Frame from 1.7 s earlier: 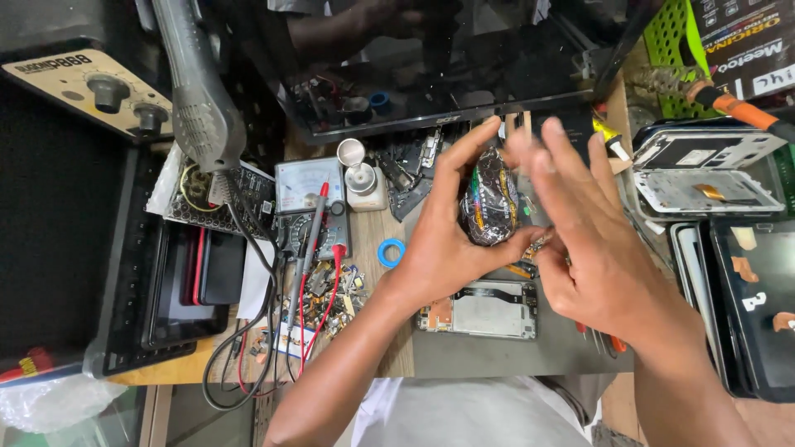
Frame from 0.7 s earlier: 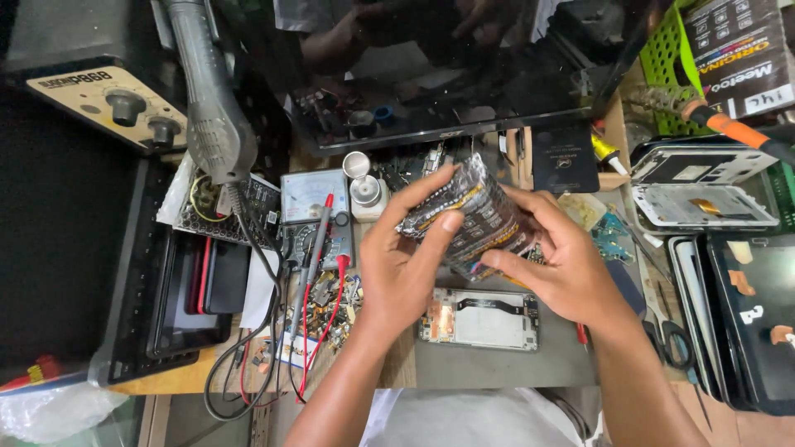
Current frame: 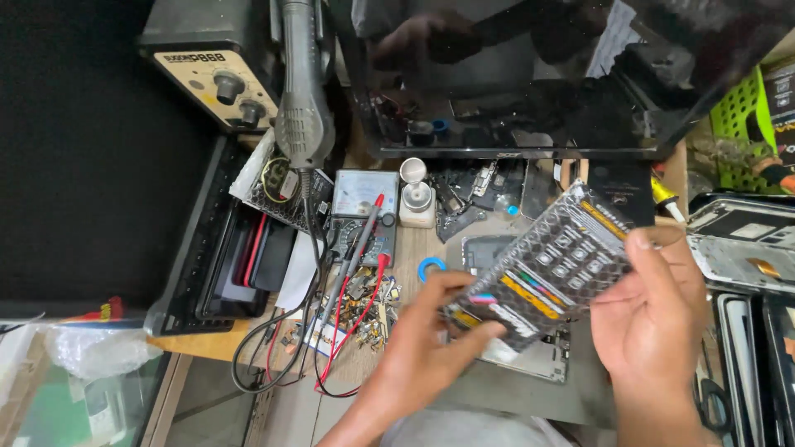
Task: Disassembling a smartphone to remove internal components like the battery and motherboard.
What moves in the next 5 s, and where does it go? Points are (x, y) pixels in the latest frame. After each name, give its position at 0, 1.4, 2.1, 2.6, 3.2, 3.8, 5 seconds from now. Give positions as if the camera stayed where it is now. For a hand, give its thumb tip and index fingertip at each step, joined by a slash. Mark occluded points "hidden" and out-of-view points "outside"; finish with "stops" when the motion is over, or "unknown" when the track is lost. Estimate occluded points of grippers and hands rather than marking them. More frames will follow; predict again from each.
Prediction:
black Meetoo LCD package in bubble wrap: (537, 269) (269, 189) (289, 187) stops
silver phone frame with black flex cable: (528, 353) (528, 353) (528, 353) (528, 353) (528, 353) (520, 339) (551, 337)
phone motherboard with metal shields: (597, 287) (597, 287) (597, 287) (620, 276) (605, 268) (603, 272) (620, 280)
left hand: (496, 327)/(478, 287) (288, 189)/(247, 184) (305, 194)/(281, 160) (259, 304)/(218, 270) (496, 353)/(495, 287) (472, 355)/(498, 300) (525, 378)/(563, 288)
right hand: (637, 243)/(634, 242) (517, 293)/(504, 279) (502, 297)/(490, 279) (595, 293)/(600, 271) (583, 312)/(587, 265) (596, 315)/(586, 276) (604, 309)/(603, 291)

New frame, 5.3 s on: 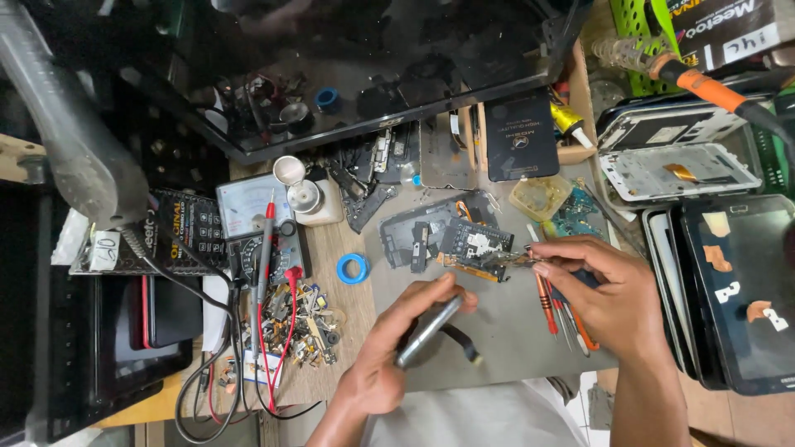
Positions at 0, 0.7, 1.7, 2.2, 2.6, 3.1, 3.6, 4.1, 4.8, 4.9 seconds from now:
silver phone frame with black flex cable: (429, 332) (411, 348) (445, 339) (445, 342) (445, 340) (442, 338) (446, 343) stops
phone motherboard with metal shields: (513, 258) (540, 262) (441, 297) (442, 301) (445, 289) (444, 287) (445, 304) (448, 305) (441, 306) (441, 307)
left hand: (429, 317)/(452, 279) (428, 346)/(436, 304) (468, 357)/(480, 311) (467, 367)/(481, 313) (470, 367)/(481, 314) (469, 335)/(476, 308) (480, 353)/(479, 325) (482, 353)/(478, 313) (473, 357)/(472, 310) (474, 359)/(473, 311)
right hand: (539, 266)/(535, 252) (561, 280)/(587, 248) (470, 294)/(465, 281) (471, 300)/(468, 283) (476, 289)/(475, 272) (479, 289)/(479, 273) (478, 296)/(467, 287) (479, 295)/(467, 288) (471, 296)/(466, 283) (469, 297)/(464, 284)

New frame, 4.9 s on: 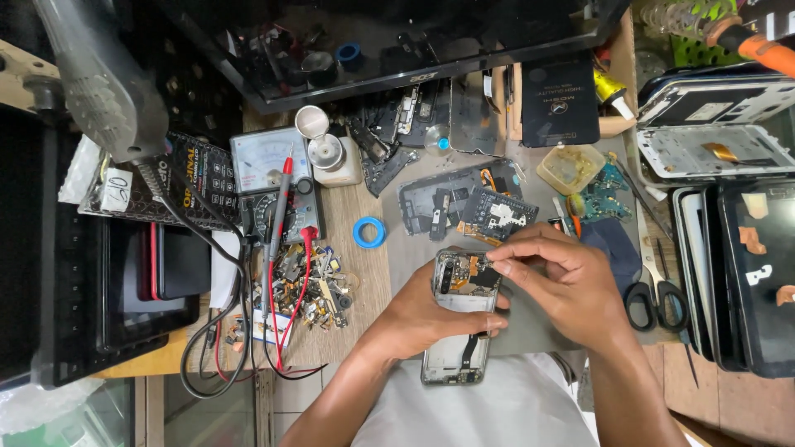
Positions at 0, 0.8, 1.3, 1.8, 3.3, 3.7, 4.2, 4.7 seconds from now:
left hand: (500, 328)/(498, 281) (495, 322)/(501, 262) (499, 327)/(500, 294) (492, 331)/(500, 285) (489, 317)/(496, 252) (480, 297)/(493, 259) (469, 294)/(486, 266) (468, 298)/(487, 265)
right hand: (498, 266)/(493, 252) (484, 305)/(492, 239) (488, 302)/(489, 248) (484, 297)/(500, 252) (488, 294)/(502, 245) (490, 293)/(503, 240) (489, 288)/(499, 245) (489, 291)/(499, 245)

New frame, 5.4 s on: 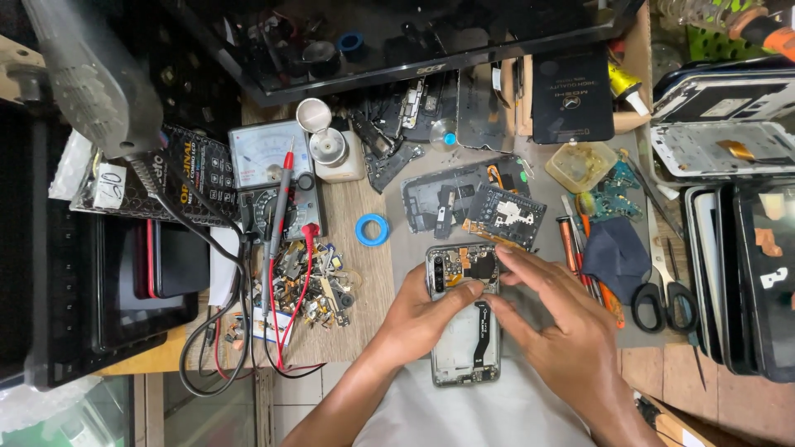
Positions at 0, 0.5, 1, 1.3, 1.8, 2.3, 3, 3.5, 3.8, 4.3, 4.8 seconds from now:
silver phone frame with black flex cable: (465, 315) (470, 318) (472, 321) (472, 335) (472, 341) (428, 327) (439, 307) (482, 311) (467, 300) stops
phone motherboard with metal shields: (463, 268) (471, 275) (479, 280) (485, 294) (487, 304) (428, 274) (533, 284) (569, 270) (560, 266) (552, 263) (558, 268)
narrow black speaker cover with white label: (445, 212) (445, 212) (445, 212) (445, 212) (445, 212) (445, 212) (445, 212) (445, 212) (445, 212) (425, 224) (420, 217)
left hand: (477, 283)/(489, 270) (486, 292)/(501, 278) (488, 289)/(489, 272) (496, 306)/(496, 292) (499, 317)/(494, 310) (426, 312)/(436, 266) (419, 262)/(436, 250) (503, 303)/(482, 258) (458, 253)/(440, 237) (429, 236)/(422, 221) (443, 239)/(439, 222)
right hand: (496, 297)/(500, 251) (517, 277)/(516, 242) (514, 279)/(514, 252) (503, 279)/(500, 269) (509, 290)/(504, 281) (507, 289)/(499, 260) (600, 258)/(521, 240) (658, 257)/(569, 226) (651, 252)/(557, 225) (630, 244)/(549, 224) (625, 249)/(553, 228)

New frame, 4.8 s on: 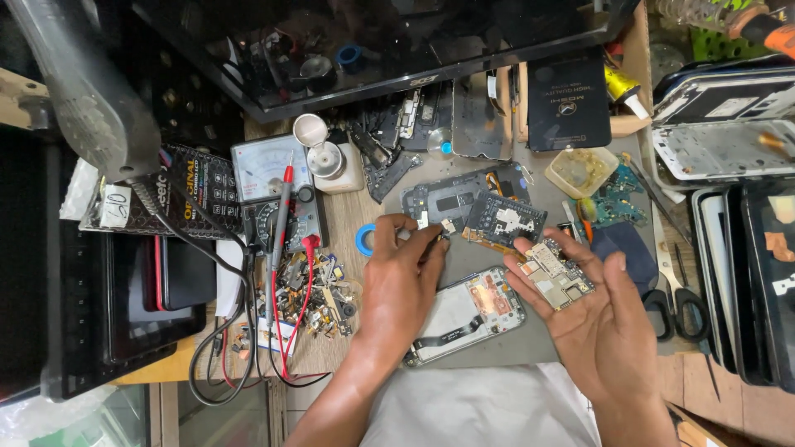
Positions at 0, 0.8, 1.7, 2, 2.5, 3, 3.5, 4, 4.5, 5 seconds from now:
phone motherboard with metal shields: (555, 273) (559, 308) (502, 308) (502, 309) (497, 313) (488, 316) (456, 294) (447, 295) (449, 302) (458, 305)
tiny black camera module: hidden hidden (475, 285) (482, 286) (483, 283) (497, 260) (494, 255) (510, 298) (498, 294) (500, 295)
left hand: (441, 246)/(437, 229) (464, 287)/(466, 279) (465, 289)/(466, 279) (476, 295)/(473, 282) (471, 288)/(478, 275) (474, 326)/(479, 302) (445, 299)/(448, 278) (439, 294)/(442, 272) (444, 299)/(453, 264) (457, 304)/(463, 268)
right hand: (620, 254)/(551, 233) (576, 284)/(558, 260) (543, 288)/(517, 271) (538, 293)/(511, 269) (527, 303)/(506, 273) (528, 315)/(503, 277) (507, 269)/(499, 263) (521, 305)/(514, 291) (509, 306)/(501, 283) (508, 307)/(502, 286)

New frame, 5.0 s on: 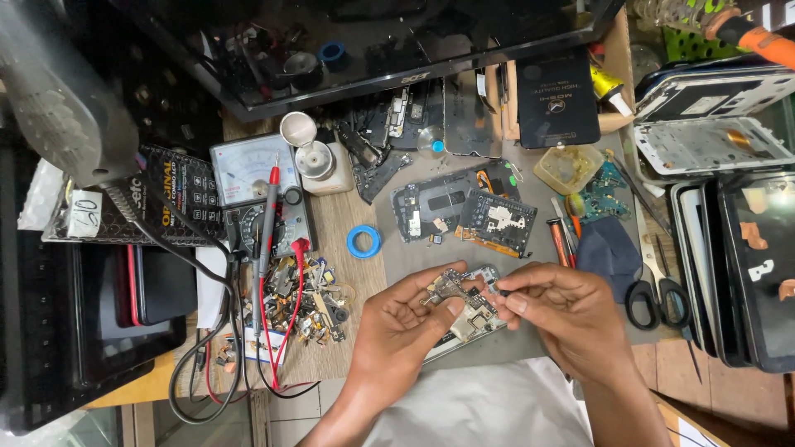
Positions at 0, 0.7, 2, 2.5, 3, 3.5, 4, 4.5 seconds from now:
phone motherboard with metal shields: (462, 304) (466, 307) (461, 281) (453, 282) (445, 276) (450, 276) (456, 283) (467, 299)
tiny black camera module: (501, 292) (490, 298) (492, 272) (498, 270) (513, 270) (516, 268) (521, 277) (486, 296)
left hand: (461, 304)/(465, 267) (469, 311)/(468, 263) (467, 288)/(462, 240) (456, 290)/(447, 257) (448, 281)/(445, 254) (452, 282)/(449, 254) (461, 287)/(457, 258) (470, 300)/(469, 272)
right hand: (509, 304)/(502, 284) (498, 303)/(491, 290) (499, 280)/(496, 265) (508, 281)/(503, 263) (522, 282)/(519, 262) (525, 281)/(522, 262) (527, 290)/(525, 272) (489, 303)/(489, 289)

